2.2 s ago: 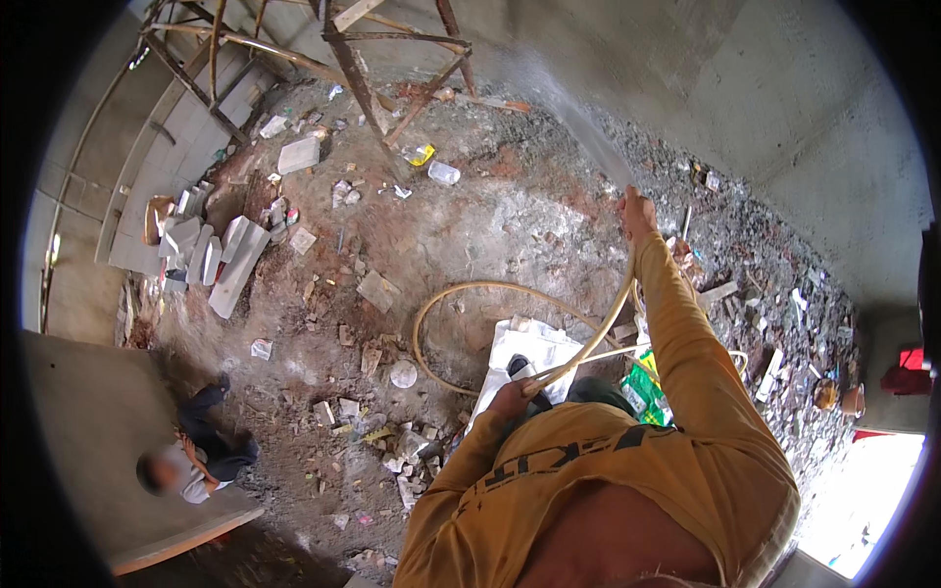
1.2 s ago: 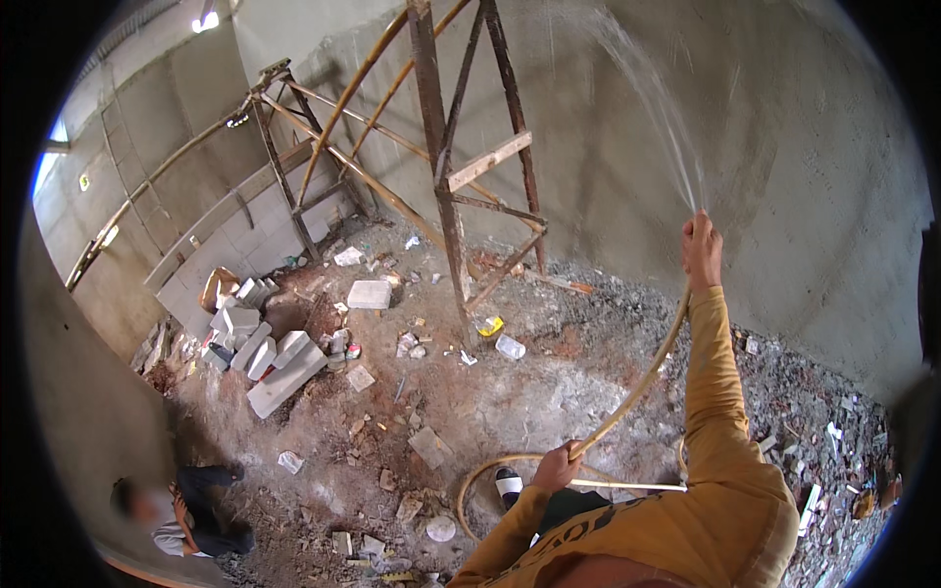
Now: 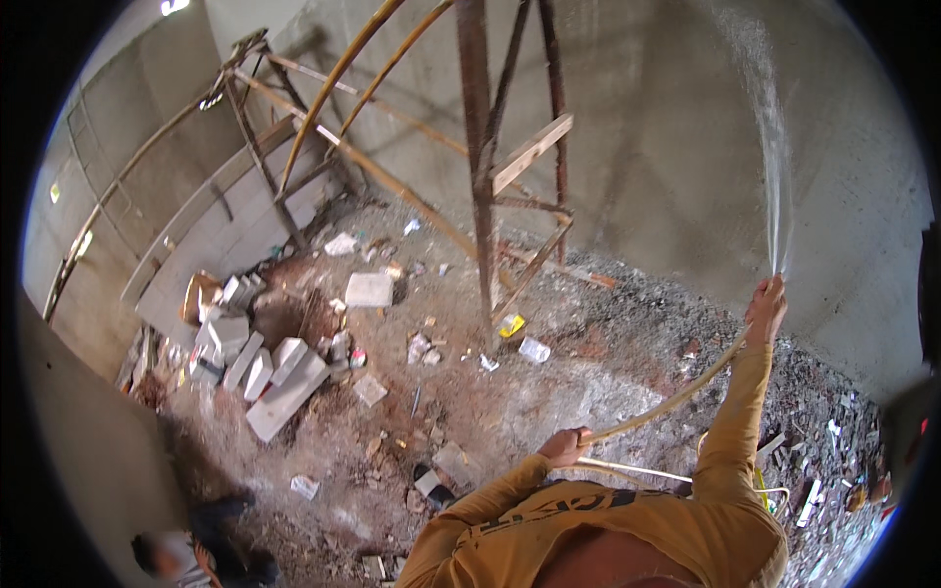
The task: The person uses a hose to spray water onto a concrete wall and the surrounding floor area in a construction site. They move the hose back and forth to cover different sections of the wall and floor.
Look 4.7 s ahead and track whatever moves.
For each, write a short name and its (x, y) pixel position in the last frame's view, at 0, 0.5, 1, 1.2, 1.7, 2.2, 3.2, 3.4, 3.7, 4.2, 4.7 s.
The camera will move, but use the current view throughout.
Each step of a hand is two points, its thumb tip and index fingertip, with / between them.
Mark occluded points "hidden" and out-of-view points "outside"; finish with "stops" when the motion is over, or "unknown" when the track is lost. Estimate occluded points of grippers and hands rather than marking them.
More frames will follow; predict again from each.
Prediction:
long yellow water hose: (676, 398) (525, 380) (401, 357) (395, 366) (427, 392) (320, 287) (262, 237) (267, 236) (274, 236) (282, 246) (281, 249)
left hand: (590, 444)/(590, 437) (470, 445)/(471, 436) (367, 417)/(370, 410) (369, 427)/(369, 420) (392, 457)/(394, 452) (323, 361)/(331, 364) (279, 302)/(284, 304) (281, 305)/(287, 307) (284, 310)/(288, 314) (284, 316)/(289, 319) (283, 319)/(290, 322)
right hand: (781, 274)/(763, 289) (587, 226)/(577, 249) (450, 206)/(442, 228) (432, 215)/(429, 233) (458, 252)/(453, 274) (315, 157)/(323, 175) (249, 133)/(261, 142) (256, 132)/(269, 140) (268, 130)/(279, 142) (291, 130)/(301, 140) (288, 131)/(299, 142)

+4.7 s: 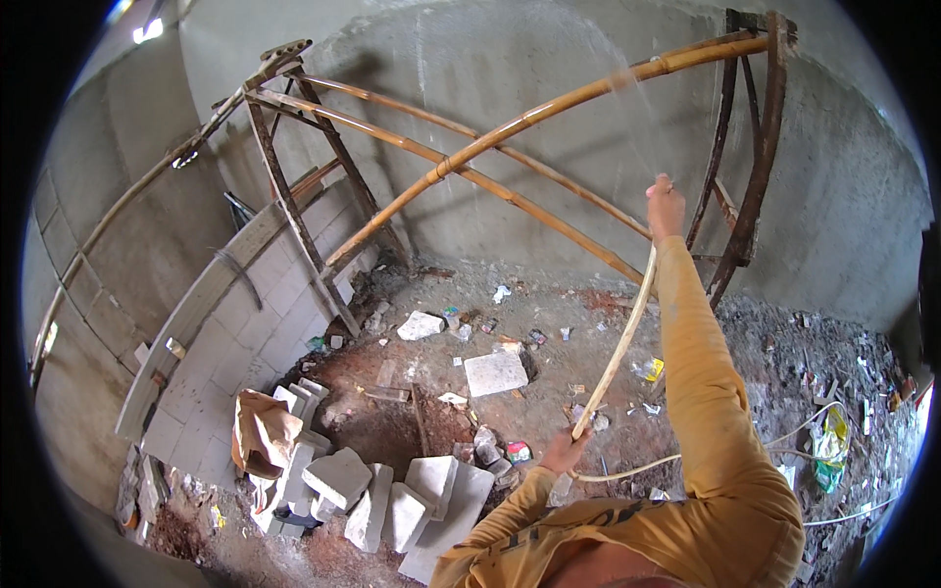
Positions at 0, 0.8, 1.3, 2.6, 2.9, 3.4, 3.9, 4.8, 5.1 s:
long yellow water hose: (625, 341) (594, 366) (594, 373) (665, 390) (666, 406) (645, 413) (610, 437) (569, 441) (557, 438)
left hand: (590, 436)/(587, 435) (583, 456)/(583, 457) (582, 463)/(580, 460) (608, 467)/(601, 467) (610, 480)/(602, 478) (601, 492)/(594, 490) (580, 514)/(569, 520) (560, 516)/(551, 519) (555, 513)/(548, 516)
right hand: (664, 178)/(649, 194) (581, 202)/(574, 217) (587, 209)/(579, 228) (702, 267)/(693, 283) (695, 297)/(687, 310) (650, 284)/(643, 303) (601, 324)/(596, 343) (532, 320)/(533, 338) (517, 314)/(516, 333)

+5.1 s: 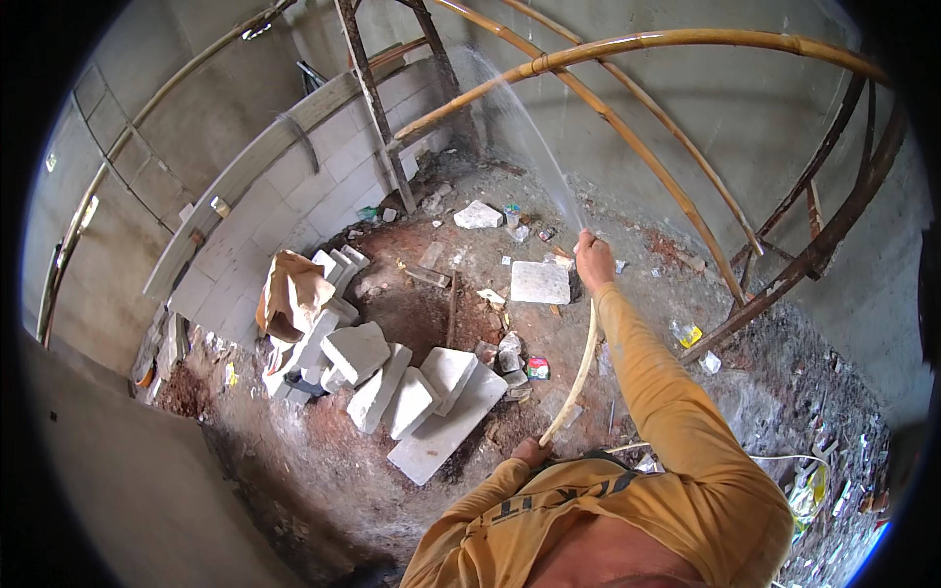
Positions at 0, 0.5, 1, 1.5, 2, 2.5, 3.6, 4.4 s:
long yellow water hose: (584, 370) (576, 368) (579, 378) (582, 394) (613, 425) (625, 438) (732, 470) (831, 425)
left hand: (553, 446)/(546, 445) (550, 444)/(542, 449) (549, 451)/(543, 449) (546, 457)/(534, 457) (539, 464)/(535, 459) (543, 466)/(536, 458) (636, 471)/(637, 463) (764, 423)/(763, 416)
right hand: (585, 230)/(579, 250) (576, 230)/(571, 249) (587, 240)/(583, 257) (603, 267)/(609, 267) (692, 335)/(679, 346) (719, 360)/(699, 366) (830, 423)/(813, 424) (897, 399)/(888, 399)

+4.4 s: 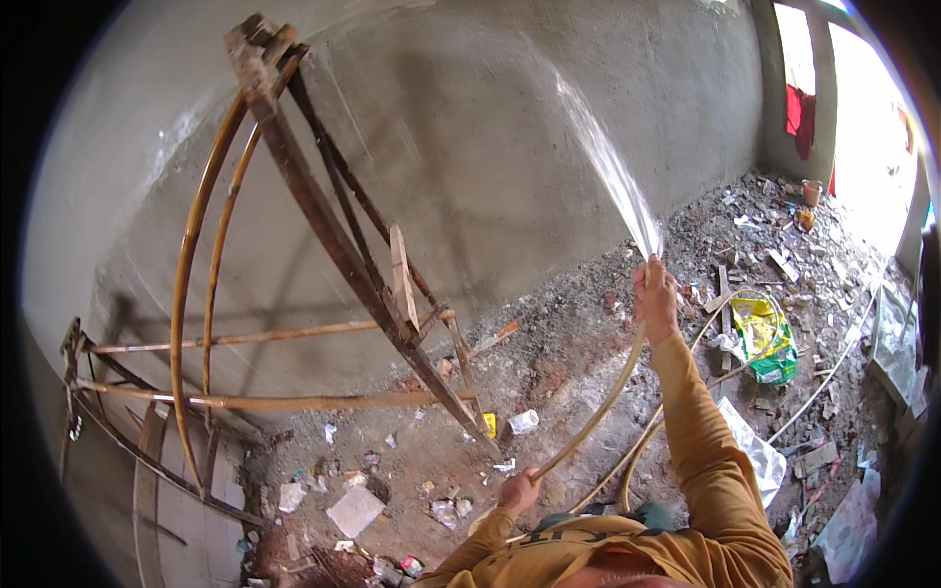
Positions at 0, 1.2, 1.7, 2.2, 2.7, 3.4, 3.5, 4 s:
long yellow water hose: (604, 407) (741, 274) (746, 261) (768, 218) (776, 210) (820, 230) (820, 228) (818, 222)
left hand: (541, 480)/(539, 472) (689, 346)/(684, 336) (706, 327)/(699, 321) (731, 274)/(726, 269) (752, 269)/(746, 265) (808, 279)/(803, 276) (808, 275)/(803, 272) (805, 265)/(801, 263)
right hand: (655, 259)/(641, 282) (766, 167)/(759, 180) (756, 157)/(752, 170) (782, 143)/(778, 152) (768, 132)/(766, 144) (790, 159)/(790, 174) (788, 160)/(787, 173) (793, 165)/(794, 177)

